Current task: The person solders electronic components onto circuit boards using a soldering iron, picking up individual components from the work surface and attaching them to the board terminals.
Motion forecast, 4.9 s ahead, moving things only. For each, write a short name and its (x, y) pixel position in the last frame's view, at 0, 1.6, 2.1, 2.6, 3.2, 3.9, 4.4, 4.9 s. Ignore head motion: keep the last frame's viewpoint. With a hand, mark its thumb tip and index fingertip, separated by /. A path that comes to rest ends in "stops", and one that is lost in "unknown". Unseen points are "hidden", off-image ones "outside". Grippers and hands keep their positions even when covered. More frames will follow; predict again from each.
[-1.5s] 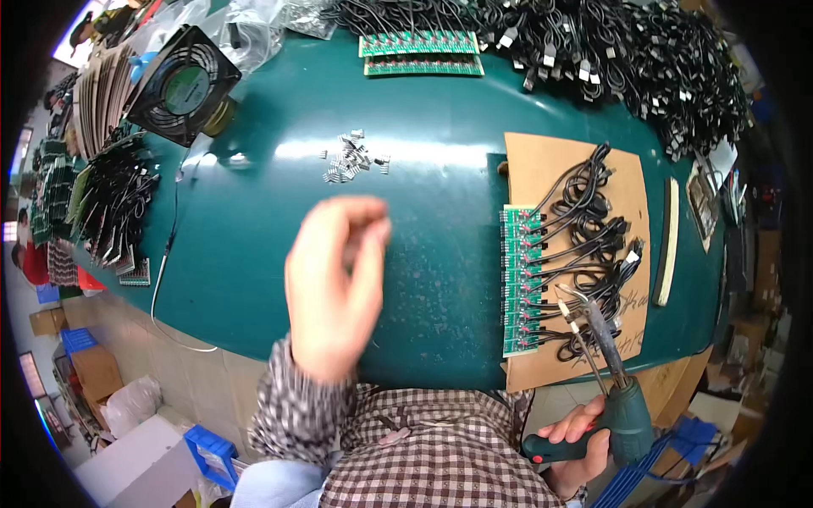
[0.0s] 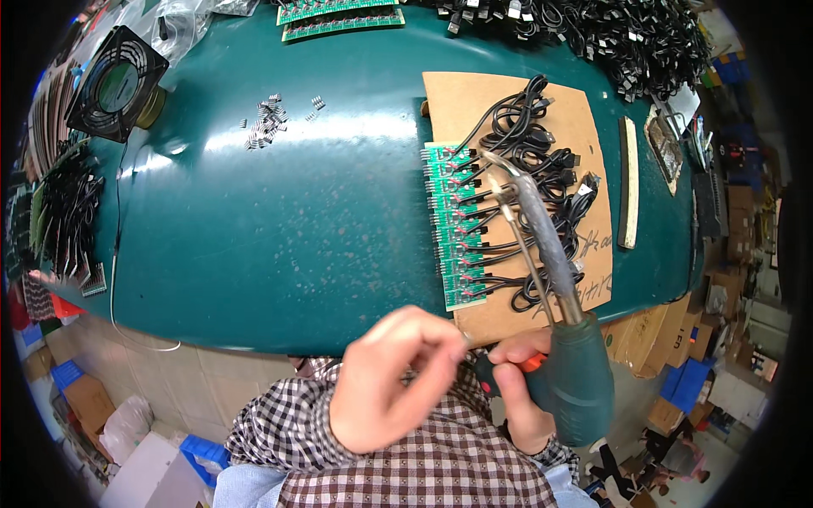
green soldering gun: (574, 356) (562, 402) (559, 401) (558, 406) (566, 405) (560, 400) (559, 404) (565, 409)
left hand: (448, 351)/(449, 347) (437, 292)/(432, 295) (436, 293)/(433, 295) unknown
right hand: (494, 365)/(512, 348) (535, 428)/(519, 408) (530, 427)/(515, 406) (528, 431)/(523, 398) (540, 428)/(523, 401) (534, 426)/(520, 402) (530, 429)/(522, 399) (534, 433)/(526, 403)

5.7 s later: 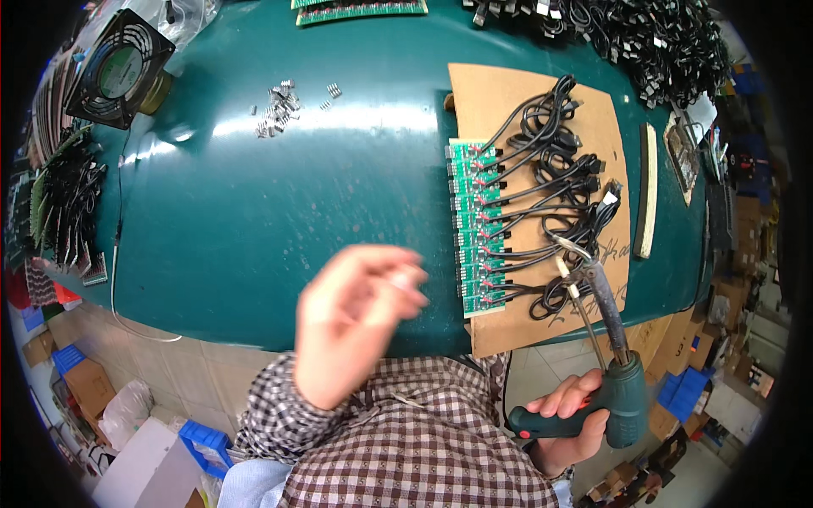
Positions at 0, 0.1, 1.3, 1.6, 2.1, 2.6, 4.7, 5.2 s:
green soldering gun: (622, 387) (629, 370) (622, 330) (621, 338) (620, 335) (620, 334) (581, 421) (574, 423)
small metal pin connector: hidden hidden hidden hidden hidden (512, 328) (466, 308) (468, 309)
left hand: (407, 279)/(408, 262) (331, 185)/(327, 164) (345, 120)/(331, 115) (339, 122)/(325, 117) (323, 118)/(309, 117) (493, 332)/(494, 312) (461, 315)/(454, 314) (461, 315)/(454, 313)
right hand: (608, 412)/(585, 379) (619, 395)/(596, 363) (608, 348)/(583, 323) (605, 350)/(581, 329) (614, 355)/(587, 331) (528, 351)/(562, 318) (555, 446)/(541, 408) (547, 447)/(531, 423)

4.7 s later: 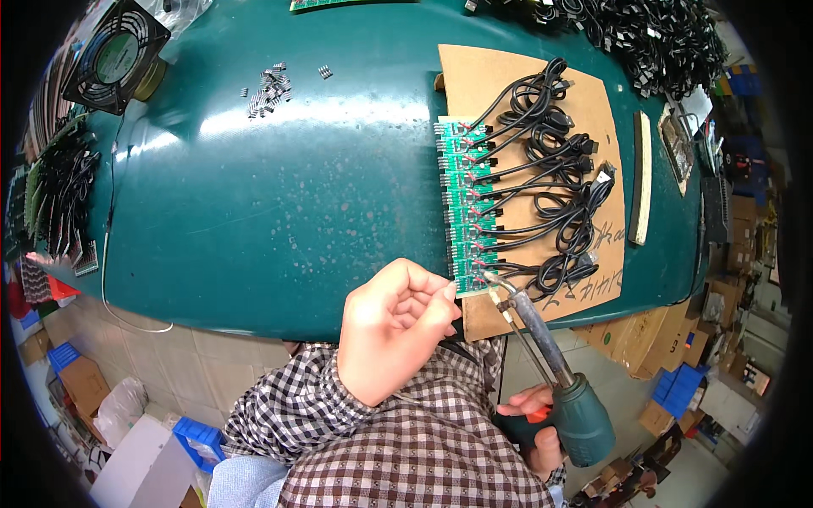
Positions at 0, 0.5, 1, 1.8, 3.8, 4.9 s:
green soldering gun: (578, 406) (570, 409) (565, 406) (572, 414) (570, 412) (676, 276)
left hand: (449, 293)/(442, 293) (449, 292)/(442, 291) (448, 293)/(443, 290) (449, 293)/(443, 292) (448, 295)/(447, 296) (482, 211)/(467, 168)
right hand: (552, 433)/(535, 394) (544, 434)/(525, 410) (537, 432)/(523, 407) (547, 439)/(529, 410) (545, 438)/(526, 413) (678, 281)/(665, 265)

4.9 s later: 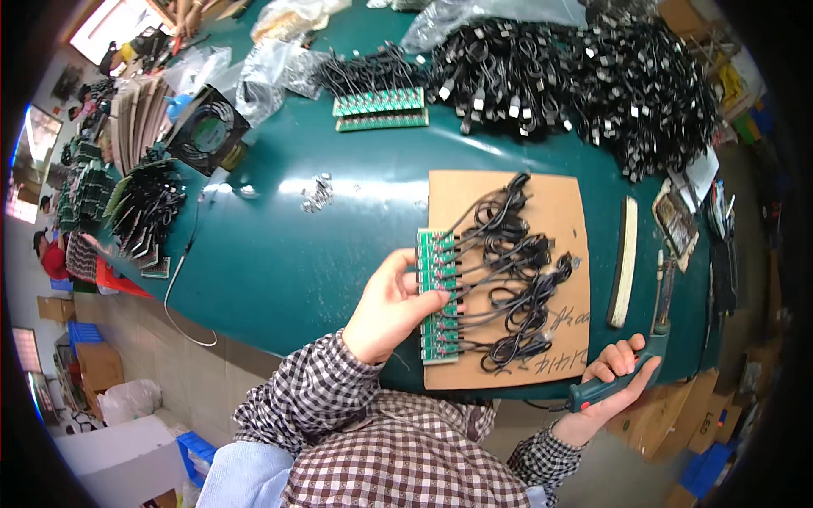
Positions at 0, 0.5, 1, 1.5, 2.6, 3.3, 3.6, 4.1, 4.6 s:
green soldering gun: (653, 353) (655, 317) (647, 316) (636, 312) (669, 380) (629, 342) (611, 347) (610, 341) (590, 329)
green circuit board strip with black cables: (438, 296) (94, 258) (108, 200) (140, 167) stops
green circuit board strip with black cables: (379, 100) (379, 100) (379, 100) (382, 99) (577, 251) (443, 272) (439, 292) stops
left hand: (442, 294)/(439, 264) (68, 253)/(88, 194) (118, 201)/(120, 197) (373, 111)/(383, 78) (561, 274)/(596, 252) (443, 282)/(429, 245) (438, 303)/(430, 268) (360, 194)/(349, 186) (326, 179)/(324, 184)
right hand: (656, 357)/(639, 344) (656, 343)/(638, 327) (658, 329)/(638, 314) (641, 324)/(618, 312) (668, 391)/(659, 371) (633, 354)/(606, 334) (614, 371)/(587, 347) (610, 365)/(582, 340) (582, 353)/(557, 324)

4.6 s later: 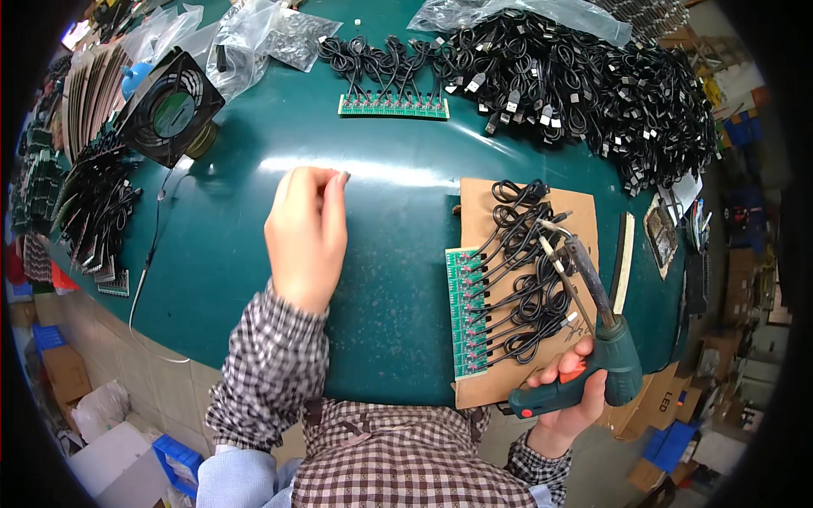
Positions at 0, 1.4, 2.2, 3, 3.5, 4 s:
green soldering gun: (615, 348) (559, 316) (581, 325) (576, 378) (571, 379) (567, 381)
small metal pin connector: (346, 175) (475, 333) (446, 262) stops
left hand: (343, 183)/(339, 188) (458, 347)/(461, 340) (443, 267)/(443, 270) stops
right hand: (609, 369)/(583, 342) (485, 330)/(499, 318) (549, 360)/(547, 319) (560, 399)/(545, 369) (552, 398)/(538, 370) (544, 400)/(537, 370)

